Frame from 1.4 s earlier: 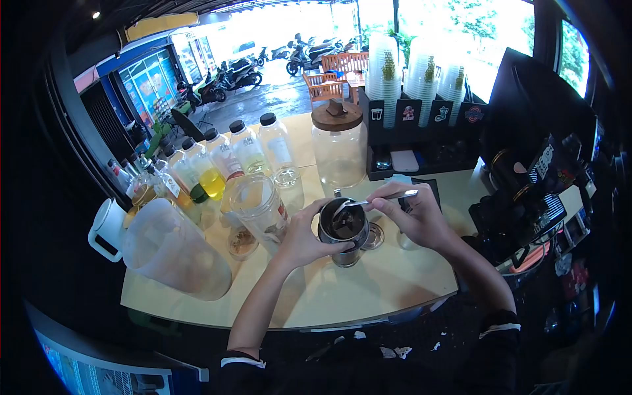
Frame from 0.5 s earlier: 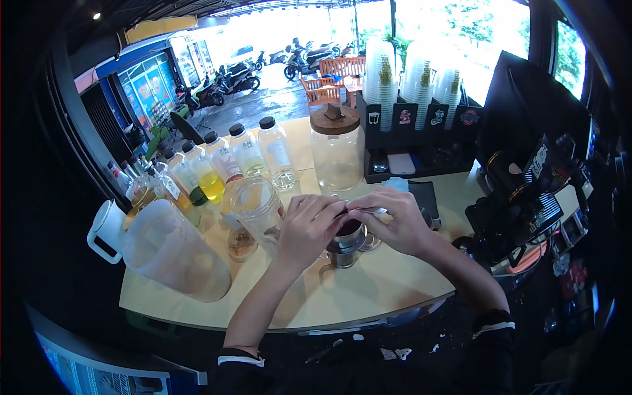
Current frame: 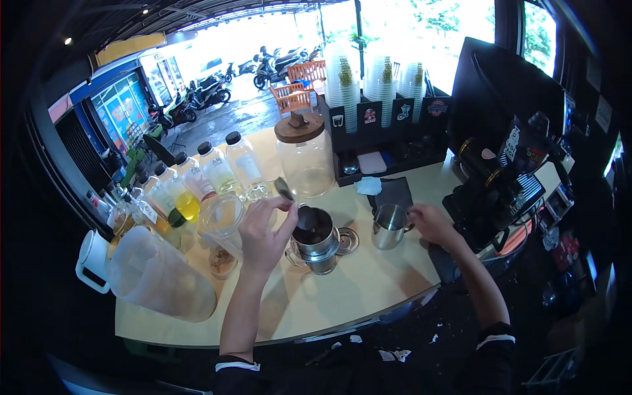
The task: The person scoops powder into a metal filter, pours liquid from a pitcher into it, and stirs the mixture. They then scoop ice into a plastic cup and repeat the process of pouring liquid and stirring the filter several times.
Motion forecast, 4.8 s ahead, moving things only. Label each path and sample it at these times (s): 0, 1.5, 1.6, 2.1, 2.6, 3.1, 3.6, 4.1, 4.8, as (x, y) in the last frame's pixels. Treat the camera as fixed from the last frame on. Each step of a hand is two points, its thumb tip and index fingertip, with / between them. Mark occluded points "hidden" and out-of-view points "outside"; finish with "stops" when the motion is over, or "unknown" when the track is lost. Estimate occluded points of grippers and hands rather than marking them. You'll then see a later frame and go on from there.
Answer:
metal spoon: (294, 204) (270, 208) (270, 207) (270, 205) (271, 204) (262, 208) (259, 212) (261, 212) (277, 218)
small stainless steel pitcher: (390, 225) (326, 190) (324, 192) (320, 194) (322, 195) (320, 190) (310, 193) (323, 189) (375, 203)
left hand: (294, 207)/(286, 203) (271, 206)/(262, 208) (270, 206)/(262, 208) (271, 205)/(263, 207) (272, 205)/(263, 206) (261, 207)/(252, 208) (259, 213)/(251, 214) (261, 212)/(252, 213) (277, 219)/(266, 217)
right hand: (410, 211)/(409, 209) (326, 173)/(342, 166) (322, 174)/(339, 167) (318, 177)/(333, 171) (320, 177)/(338, 171) (320, 172)/(336, 165) (309, 177)/(324, 170) (322, 176)/(336, 165) (385, 185)/(395, 187)

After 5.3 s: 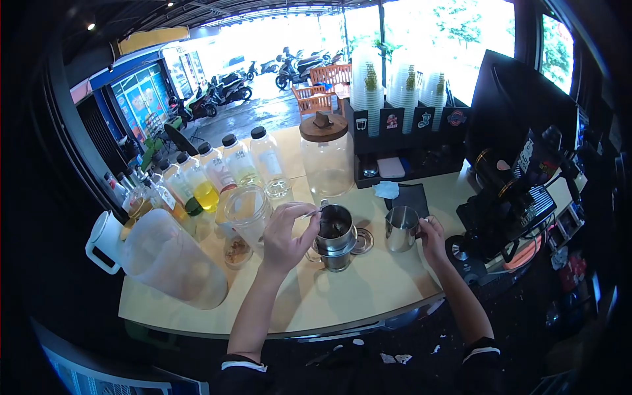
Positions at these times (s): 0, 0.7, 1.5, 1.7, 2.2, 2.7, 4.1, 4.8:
metal spoon: (318, 210) (331, 214) (336, 233) (348, 225) (340, 238) (350, 232) (358, 220) (365, 209)
left hand: (317, 215)/(311, 207) (335, 222)/(331, 205) (343, 244)/(316, 215) (341, 243)/(308, 212) (339, 243)/(323, 205) (342, 242)/(321, 207) (329, 241)/(326, 195) (326, 246)/(330, 198)
right hand: (420, 217)/(423, 224) (347, 230)/(331, 209) (346, 249)/(335, 236) (356, 234)/(348, 221) (347, 261)/(338, 245) (359, 251)/(349, 237) (368, 234)/(360, 226) (371, 198)/(359, 207)

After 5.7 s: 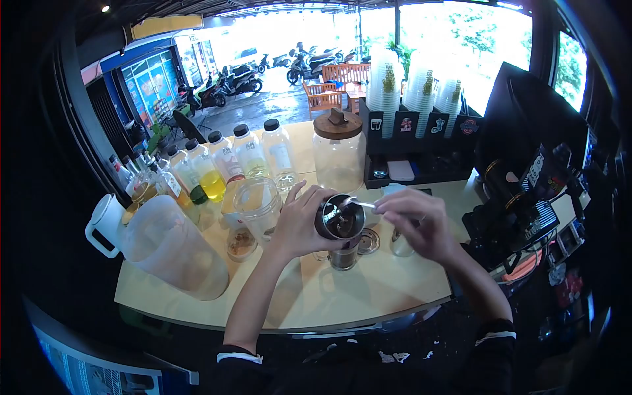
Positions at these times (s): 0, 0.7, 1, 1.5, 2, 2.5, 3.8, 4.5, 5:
metal spoon: (373, 206) (363, 233) (362, 232) (362, 236) (357, 232) (352, 235) (364, 238) (365, 241) (376, 229)
left hand: (345, 239)/(335, 192) (348, 235)/(340, 192) (351, 238)/(340, 193) (359, 235)/(347, 197) (342, 229)/(344, 196) (339, 224)/(342, 199) (345, 246)/(335, 197) (343, 246)/(339, 197) (338, 247)/(345, 198)
right hand: (386, 211)/(382, 204) (372, 256)/(364, 242) (370, 258)/(365, 245) (359, 261)/(358, 244) (349, 260)/(348, 241) (346, 259)/(344, 242) (372, 263)/(365, 251) (368, 262)/(367, 249) (378, 233)/(373, 230)

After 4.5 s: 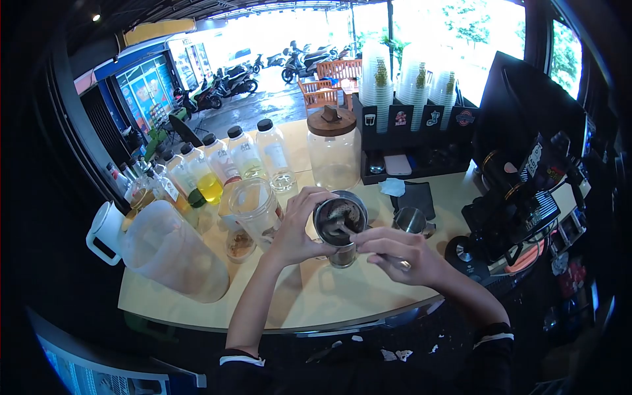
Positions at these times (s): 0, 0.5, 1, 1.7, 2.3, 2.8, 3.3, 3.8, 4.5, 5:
metal spoon: (360, 239) (370, 226) (362, 198) (360, 194) (360, 205) (366, 197) (358, 219) (361, 228) (364, 224) (361, 212)
left hand: (340, 244)/(333, 194) (334, 246)/(339, 196) (327, 242)/(335, 194) (327, 243)/(336, 195) (323, 246)/(332, 200) (329, 245)/(336, 198) (330, 248)/(338, 201) (328, 246)/(331, 197) (328, 252)/(332, 204) (325, 250)/(332, 206)
right hand: (364, 260)/(362, 247) (373, 230)/(368, 227) (365, 188)/(358, 193) (359, 188)/(353, 194) (362, 192)/(355, 197) (365, 187)/(359, 194) (355, 225)/(354, 224) (359, 230)/(352, 230) (362, 223)/(353, 224) (357, 208)/(354, 213)

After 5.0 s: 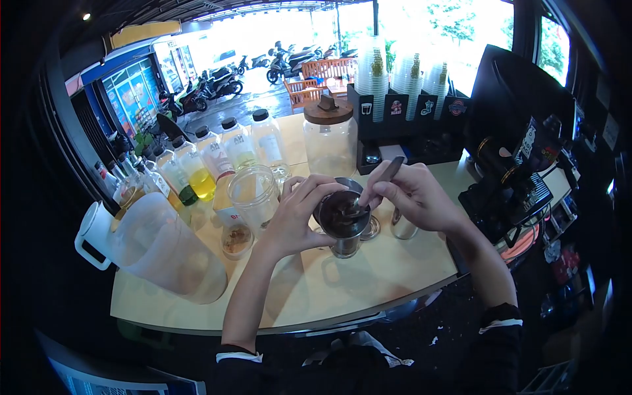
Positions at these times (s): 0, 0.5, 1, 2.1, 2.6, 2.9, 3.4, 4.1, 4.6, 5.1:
metal spoon: (375, 188) (372, 187) (383, 189) (376, 182) (363, 175) (368, 168) (384, 169) (388, 165) (372, 177) (340, 176)
left hand: (334, 235)/(342, 186) (339, 235)/(348, 185) (337, 237)/(345, 187) (344, 237)/(350, 183) (351, 229)/(349, 176) (351, 229)/(351, 173) (350, 227)/(348, 173) (350, 221)/(336, 177) (353, 216)/(332, 170) (342, 181)/(338, 175)
right hand: (373, 183)/(368, 190) (369, 183)/(363, 189) (379, 176)/(370, 183) (371, 179)/(366, 187) (363, 177)/(359, 182) (365, 169)/(364, 181) (381, 163)/(374, 175) (396, 149)/(389, 149) (370, 177)/(368, 176) (404, 175)/(405, 165)

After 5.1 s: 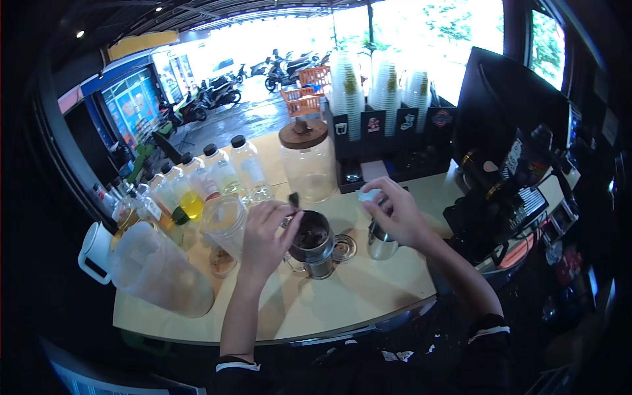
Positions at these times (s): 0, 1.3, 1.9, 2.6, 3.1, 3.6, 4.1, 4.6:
metal spoon: (297, 211) (259, 210) (268, 209) (270, 210) (266, 211) (266, 221) stops
small stainless steel pitcher: (383, 242) (324, 196) (313, 201) (315, 199) (321, 190) (324, 189) (314, 198) (316, 205)
left hand: (299, 215)/(294, 210) (264, 209)/(256, 205) (272, 209)/(265, 207) (273, 210)/(266, 208) (270, 212)/(269, 208) (270, 221)/(270, 215) stops
right hand: (365, 205)/(367, 194) (326, 173)/(344, 172) (308, 182)/(328, 175) (306, 184)/(327, 173) (316, 171)/(333, 162) (319, 169)/(339, 160) (310, 183)/(323, 169) (309, 192)/(332, 178)

